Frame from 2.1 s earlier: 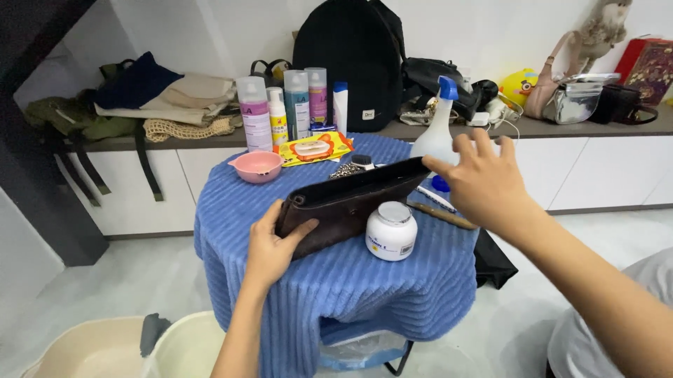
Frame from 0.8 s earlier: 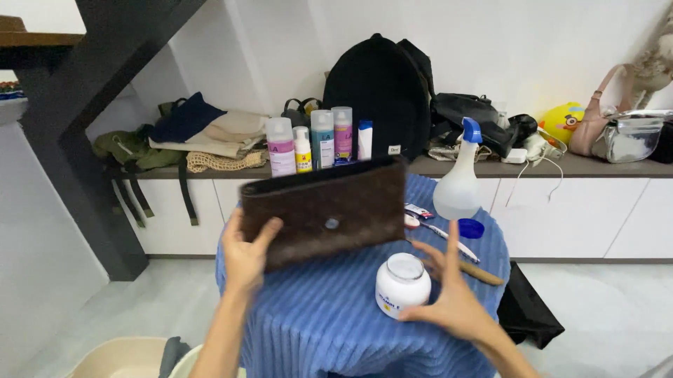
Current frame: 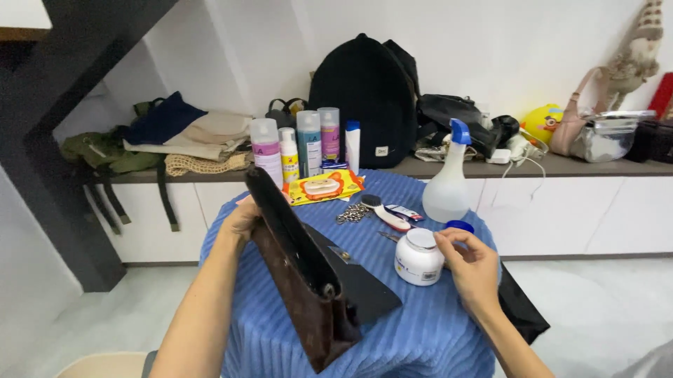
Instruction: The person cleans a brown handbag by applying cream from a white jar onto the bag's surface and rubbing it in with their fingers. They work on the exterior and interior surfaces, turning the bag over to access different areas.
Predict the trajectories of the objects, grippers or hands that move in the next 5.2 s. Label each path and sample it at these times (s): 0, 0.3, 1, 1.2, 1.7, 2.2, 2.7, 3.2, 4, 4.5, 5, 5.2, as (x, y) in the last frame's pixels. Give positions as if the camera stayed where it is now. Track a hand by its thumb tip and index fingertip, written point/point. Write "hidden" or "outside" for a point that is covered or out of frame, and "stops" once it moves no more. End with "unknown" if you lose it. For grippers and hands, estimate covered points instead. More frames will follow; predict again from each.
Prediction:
brown handbag with black flap: (310, 271) (314, 273) (296, 255) (314, 259) (315, 263) (308, 274) (311, 276) (312, 279) (313, 275) stops
left hand: (271, 214)/(275, 193) (272, 216)/(274, 189) (350, 283)/(276, 243) (295, 284)/(279, 246) (259, 263)/(265, 247) (276, 278)/(282, 245) (282, 277)/(283, 244) (280, 278)/(284, 245) (280, 278)/(283, 244) (277, 279)/(276, 264) (282, 275)/(279, 256) (288, 282)/(286, 258)
right hand: (433, 236)/(439, 246) (444, 229)/(440, 225) (413, 246)/(434, 224) (413, 251)/(430, 237) (421, 250)/(428, 216) (310, 266)/(312, 227) (275, 297)/(281, 250) (269, 313)/(278, 248) (267, 302)/(264, 258) (250, 322)/(254, 245) (244, 342)/(243, 249) (262, 323)/(263, 234)

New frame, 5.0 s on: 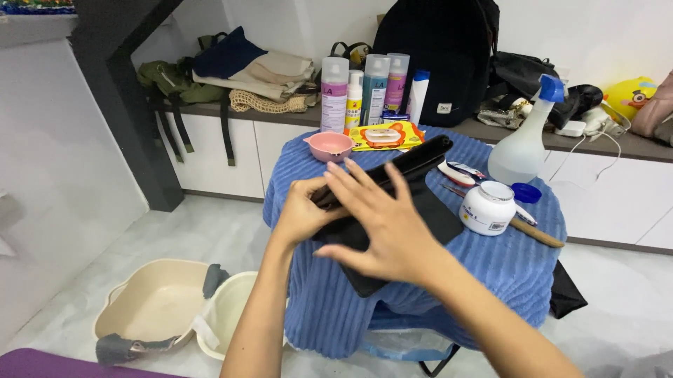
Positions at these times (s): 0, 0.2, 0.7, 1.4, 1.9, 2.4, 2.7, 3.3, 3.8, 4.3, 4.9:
brown handbag with black flap: (381, 210) (377, 212) (376, 214) (382, 215) (405, 247) (401, 220) stops
left hand: (346, 210)/(344, 193) (351, 216)/(352, 194) (352, 214)/(350, 190) (356, 211)/(345, 186) (364, 223)/(356, 207) (353, 193)/(340, 184) (355, 193)/(344, 182) (357, 197)/(346, 185) stops
right hand: (321, 257)/(327, 175) (336, 244)/(345, 164) (345, 235)/(344, 169) (485, 206)/(493, 199) (490, 205)/(496, 214) (497, 207)/(494, 199) (502, 208)/(512, 200) (509, 189)/(501, 166) (499, 191)/(496, 183) (503, 191)/(500, 185) (497, 200)/(495, 193)

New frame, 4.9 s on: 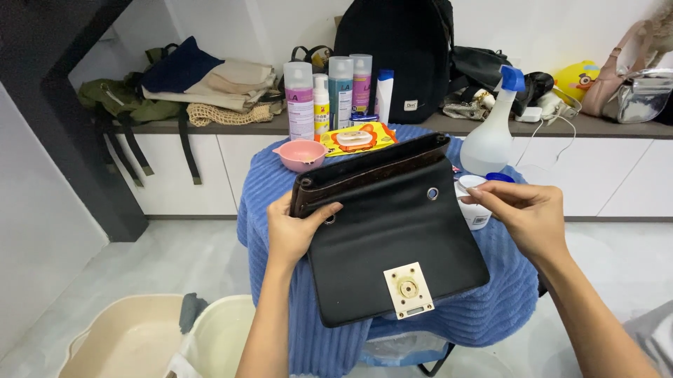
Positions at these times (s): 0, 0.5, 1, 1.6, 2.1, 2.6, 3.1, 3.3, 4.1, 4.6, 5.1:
right hand: (478, 195)/(476, 188) (472, 197)/(471, 186) (458, 201)/(463, 186) (483, 185)/(486, 158) (452, 171)/(449, 130) (451, 178)/(446, 134) (450, 176)/(452, 123) (448, 185)/(443, 137) (432, 196)/(432, 140) (431, 190)/(437, 136) (439, 187)/(437, 139)

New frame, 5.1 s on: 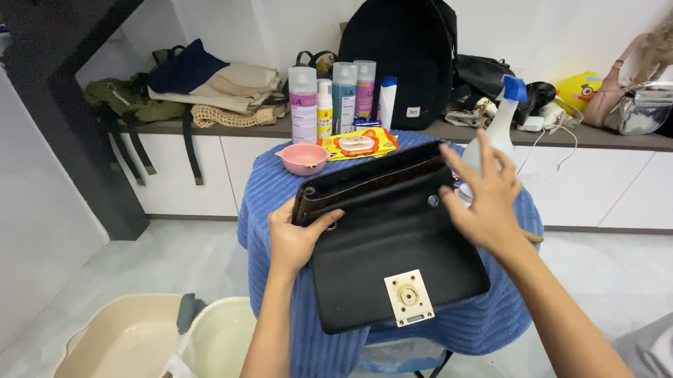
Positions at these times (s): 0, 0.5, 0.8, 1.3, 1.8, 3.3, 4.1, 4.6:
right hand: (442, 195)/(442, 147) (442, 192)/(443, 142) (440, 198)/(445, 144) (445, 195)/(446, 143) (455, 185)/(453, 145) (436, 199)/(434, 156) (467, 204)/(480, 211) (474, 193)/(493, 176)

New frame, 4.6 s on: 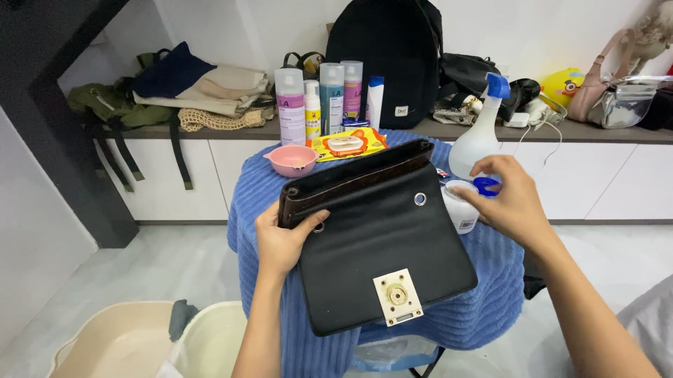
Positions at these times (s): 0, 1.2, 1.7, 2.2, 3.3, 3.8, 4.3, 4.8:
right hand: (457, 191)/(475, 174) (412, 188)/(411, 152) (385, 207)/(381, 167) (384, 213)/(379, 170) (372, 211)/(372, 167) (412, 191)/(423, 147) (371, 208)/(391, 157) (366, 216)/(380, 163)

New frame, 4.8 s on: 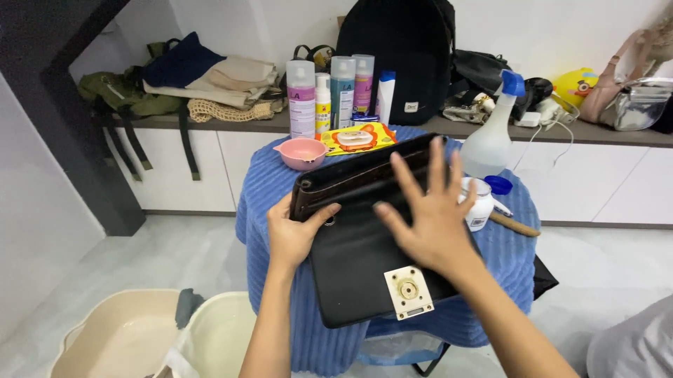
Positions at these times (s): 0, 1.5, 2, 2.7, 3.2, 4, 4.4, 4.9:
brown handbag with black flap: (387, 229) (394, 229) (391, 229) (388, 230) (386, 230) (389, 226) (397, 222) (400, 222)
left hand: (338, 210)/(324, 194) (341, 211)/(326, 193) (339, 211)/(325, 192) (340, 212)/(324, 192) (340, 211)/(324, 191) (341, 204)/(325, 190) (356, 201)/(341, 192) (357, 202)/(341, 192)
right hand: (378, 209)/(394, 155) (412, 181)/(435, 152) (400, 185)/(421, 155) (392, 207)/(412, 151) (387, 209)/(403, 158) (436, 183)/(467, 146) (460, 189)/(472, 169) (462, 186)/(477, 201)

